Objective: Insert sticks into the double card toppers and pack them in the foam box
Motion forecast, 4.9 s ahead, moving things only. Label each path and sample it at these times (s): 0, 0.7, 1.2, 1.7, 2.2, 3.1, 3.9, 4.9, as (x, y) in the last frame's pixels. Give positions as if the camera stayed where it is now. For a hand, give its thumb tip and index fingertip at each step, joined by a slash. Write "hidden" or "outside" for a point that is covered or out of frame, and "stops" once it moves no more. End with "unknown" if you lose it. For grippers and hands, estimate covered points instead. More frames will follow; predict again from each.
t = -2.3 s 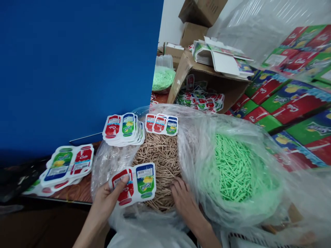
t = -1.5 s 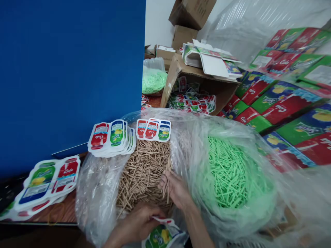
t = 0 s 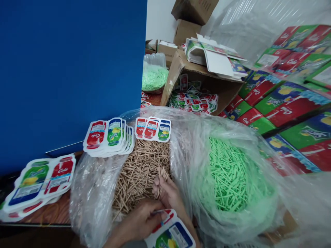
red and green double card topper: (170, 232) (140, 195) (152, 178) (153, 181) (158, 191) (163, 211) (162, 218) (164, 187)
bunch of brown sticks: (162, 179) (175, 185) (179, 184) (180, 186) (192, 181) (175, 176) (175, 191) hidden
left hand: (166, 216)/(162, 228) (141, 185)/(136, 190) (149, 169)/(147, 170) (152, 170)/(149, 170) (157, 180)/(153, 185) (166, 199)/(166, 201) (164, 196)/(169, 198) (162, 184)/(168, 183)
right hand: (161, 179)/(158, 170) (173, 186)/(166, 184) (177, 185)/(169, 182) (178, 187)/(171, 184) (189, 182)/(181, 184) (173, 169)/(164, 175) (169, 189)/(159, 180) (174, 193)/(166, 187)

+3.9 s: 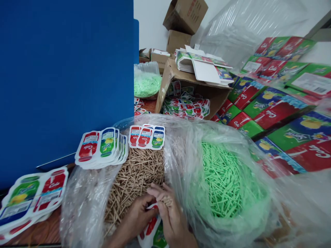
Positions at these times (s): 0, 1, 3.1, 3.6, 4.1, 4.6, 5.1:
red and green double card topper: (154, 231) (156, 198) (169, 199) (169, 200) (170, 198) stops
bunch of green sticks: hidden hidden hidden hidden (224, 176) (218, 180) hidden
left hand: (157, 207)/(163, 208) (154, 194)/(162, 192) (177, 193)/(172, 195) (177, 194)/(171, 196) (180, 194)/(172, 194) stops
right hand: (160, 200)/(150, 191) (166, 204)/(158, 197) (229, 186)/(220, 177) (229, 186)/(218, 172) (224, 176)/(219, 174) (218, 178)/(213, 177) (214, 177)/(213, 167)

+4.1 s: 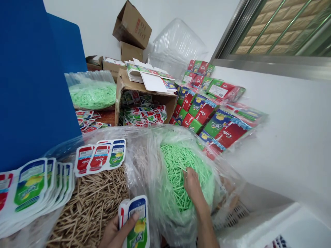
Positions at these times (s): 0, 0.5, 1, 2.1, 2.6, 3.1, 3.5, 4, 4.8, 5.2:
red and green double card topper: (134, 223) (138, 220) (136, 221) (175, 221) (176, 222) (185, 194) (171, 180) (168, 198) (181, 220) (161, 217)
bunch of green sticks: (185, 172) (181, 178) hidden (188, 179) (186, 182) (186, 180) (187, 179) (191, 175) (185, 187) (188, 184)
left hand: (144, 212)/(138, 216) (147, 211)/(141, 211) (144, 211)/(139, 213) (183, 212)/(181, 215) (183, 214)/(180, 218) (193, 185)/(189, 185) (175, 164)/(174, 167) (174, 180)/(171, 184) (187, 210)/(182, 213) (167, 206)/(161, 210)
right hand: (185, 172)/(181, 172) (181, 176)/(177, 177) (178, 177)/(176, 168) (188, 164)/(185, 165) (184, 176)/(181, 172) unknown

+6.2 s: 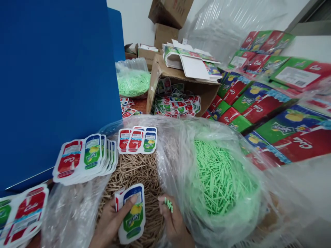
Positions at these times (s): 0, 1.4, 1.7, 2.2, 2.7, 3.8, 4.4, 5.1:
red and green double card topper: (130, 214) hidden (157, 213) (156, 212) (152, 225) (155, 221) (151, 211) (134, 207)
bunch of green sticks: (169, 205) (175, 196) (174, 195) (171, 194) (172, 190) (175, 188) hidden hidden
right hand: (164, 206)/(158, 199) (176, 185)/(172, 189) (173, 183)/(169, 191) (170, 181)/(168, 191) (173, 177)/(171, 186) (171, 187)/(161, 188) (168, 210)/(160, 205) (136, 206)/(136, 201)

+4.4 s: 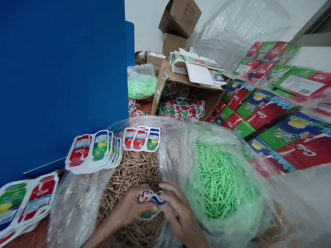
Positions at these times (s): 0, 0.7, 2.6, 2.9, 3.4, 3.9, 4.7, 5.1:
red and green double card topper: (150, 204) (134, 199) (87, 150) stops
red and green double card topper: (146, 141) (146, 141) (145, 140) (139, 136) (144, 192) (170, 175) (139, 194) (123, 184)
left hand: (157, 205)/(151, 206) (134, 197)/(135, 188) (139, 133)/(137, 130) (135, 127)/(134, 129) (133, 179)/(127, 184) (135, 135)/(133, 143) (131, 179)/(132, 178) (113, 178)/(113, 174)
right hand: (167, 204)/(160, 198) (137, 197)/(137, 194) unknown

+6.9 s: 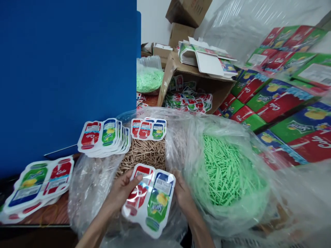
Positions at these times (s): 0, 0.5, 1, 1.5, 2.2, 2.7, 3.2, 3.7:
red and green double card topper: (149, 200) (161, 217) (164, 231) (148, 215) (142, 213) (148, 214) (151, 217) (150, 217)
bunch of brown sticks: hidden (182, 178) (170, 183) (176, 184) (173, 191) (175, 187) (170, 181) (167, 183)
left hand: (146, 178)/(146, 176) (153, 195)/(148, 206) (166, 219)/(162, 227) (144, 198)/(138, 202) (146, 198)/(142, 202) (148, 196)/(140, 206) (155, 203)/(149, 205) (155, 200)/(150, 204)
right hand: (170, 175)/(165, 173) (182, 174)/(178, 175) (170, 176)/(168, 175) (173, 184)/(166, 190) (170, 190)/(162, 188) (173, 187)/(166, 189) (169, 174)/(162, 177) (164, 181)/(156, 183)

